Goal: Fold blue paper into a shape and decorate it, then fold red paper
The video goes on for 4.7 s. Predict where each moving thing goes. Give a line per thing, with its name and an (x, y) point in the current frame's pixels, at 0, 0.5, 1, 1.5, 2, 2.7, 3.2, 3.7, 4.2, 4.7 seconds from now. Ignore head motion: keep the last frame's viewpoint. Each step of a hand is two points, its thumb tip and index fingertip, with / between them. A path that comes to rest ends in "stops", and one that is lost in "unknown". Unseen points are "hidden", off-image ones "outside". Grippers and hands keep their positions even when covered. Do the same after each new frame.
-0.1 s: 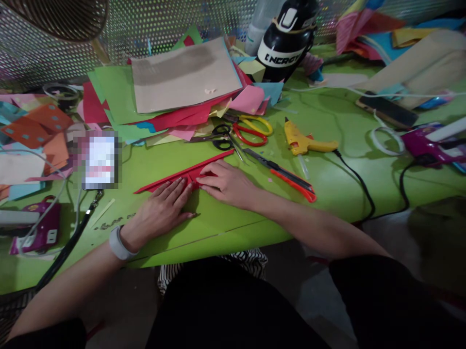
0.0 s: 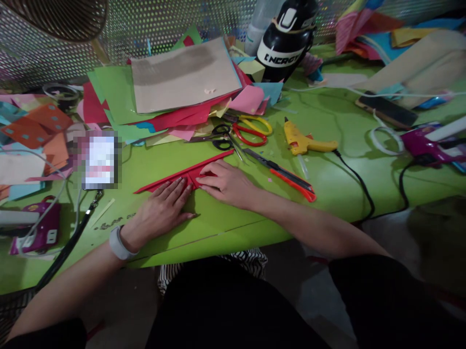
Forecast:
folded red paper: (189, 175) (188, 176) (188, 177) (185, 180) (187, 181) (185, 182) (177, 188) (190, 180) (190, 180) (191, 170)
left hand: (194, 215)/(192, 186) (198, 219)/(191, 187) (200, 225)/(192, 187) (188, 234)/(185, 194) (185, 191)/(181, 208) (194, 198)/(179, 211) (165, 203)/(147, 220) (179, 174)/(179, 173) (196, 186)/(190, 166) (194, 169)/(185, 166)
right hand: (201, 186)/(195, 184) (201, 185)/(196, 185) (194, 188)/(194, 180) (196, 189)/(195, 184) (197, 189)/(195, 183) (196, 189)/(194, 184) (200, 182)/(196, 179) (210, 163)/(204, 160) (208, 160)/(200, 162) (213, 156)/(212, 145)

